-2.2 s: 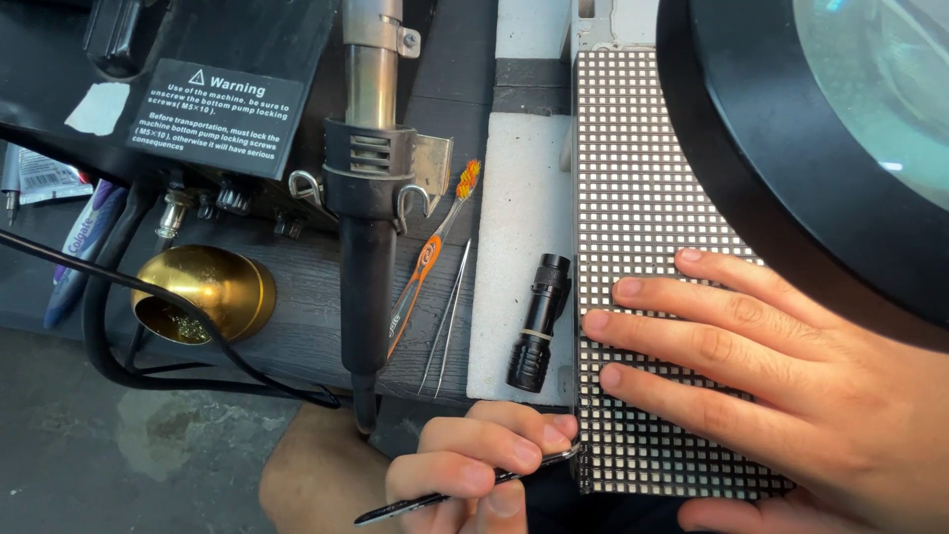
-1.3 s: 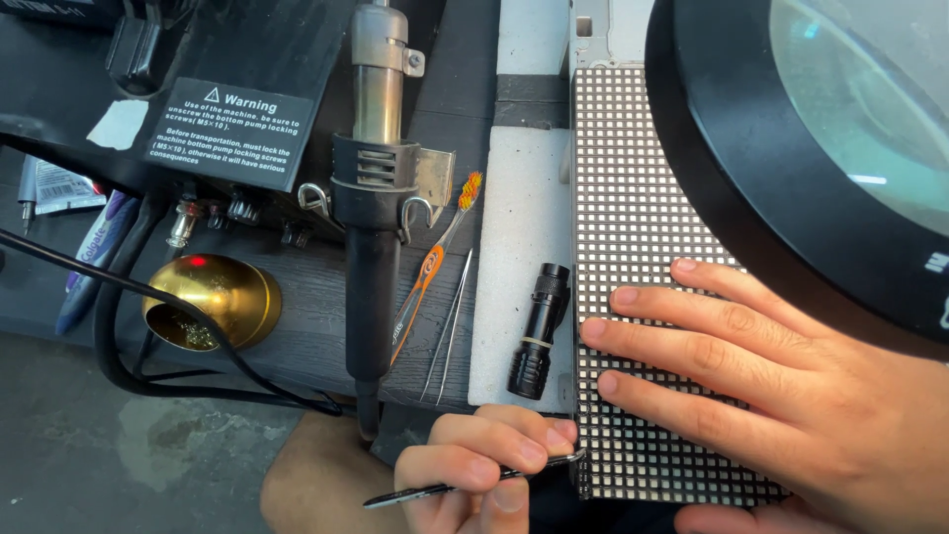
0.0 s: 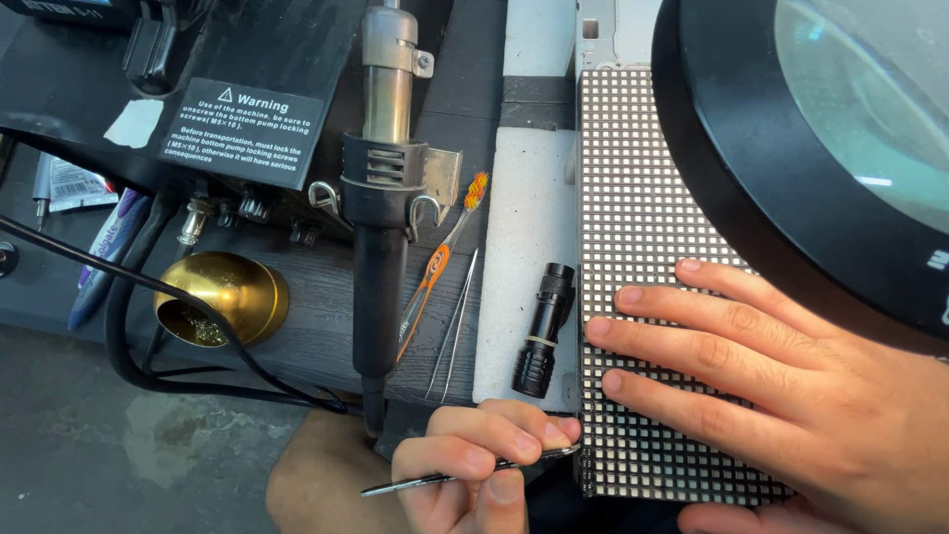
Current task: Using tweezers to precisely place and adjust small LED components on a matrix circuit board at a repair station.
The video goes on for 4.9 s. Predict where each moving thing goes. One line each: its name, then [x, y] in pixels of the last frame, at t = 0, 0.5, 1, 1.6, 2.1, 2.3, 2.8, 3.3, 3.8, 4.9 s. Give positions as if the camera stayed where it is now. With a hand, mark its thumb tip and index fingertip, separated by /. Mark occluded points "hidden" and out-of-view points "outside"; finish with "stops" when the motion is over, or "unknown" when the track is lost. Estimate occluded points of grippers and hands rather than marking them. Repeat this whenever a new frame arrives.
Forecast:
slim black metal hand tool: [473, 470] [472, 472] [472, 470] [471, 474] [471, 478] [471, 482] [475, 482] [478, 486] [476, 489] [476, 497]
left hand: [504, 468]/[483, 467] [504, 469]/[483, 467] [504, 469]/[483, 464] [504, 469]/[483, 465] [503, 472]/[482, 469] [506, 479]/[485, 476] [508, 480]/[486, 475] [515, 485]/[493, 477] [514, 488]/[494, 481] [516, 494]/[497, 489]

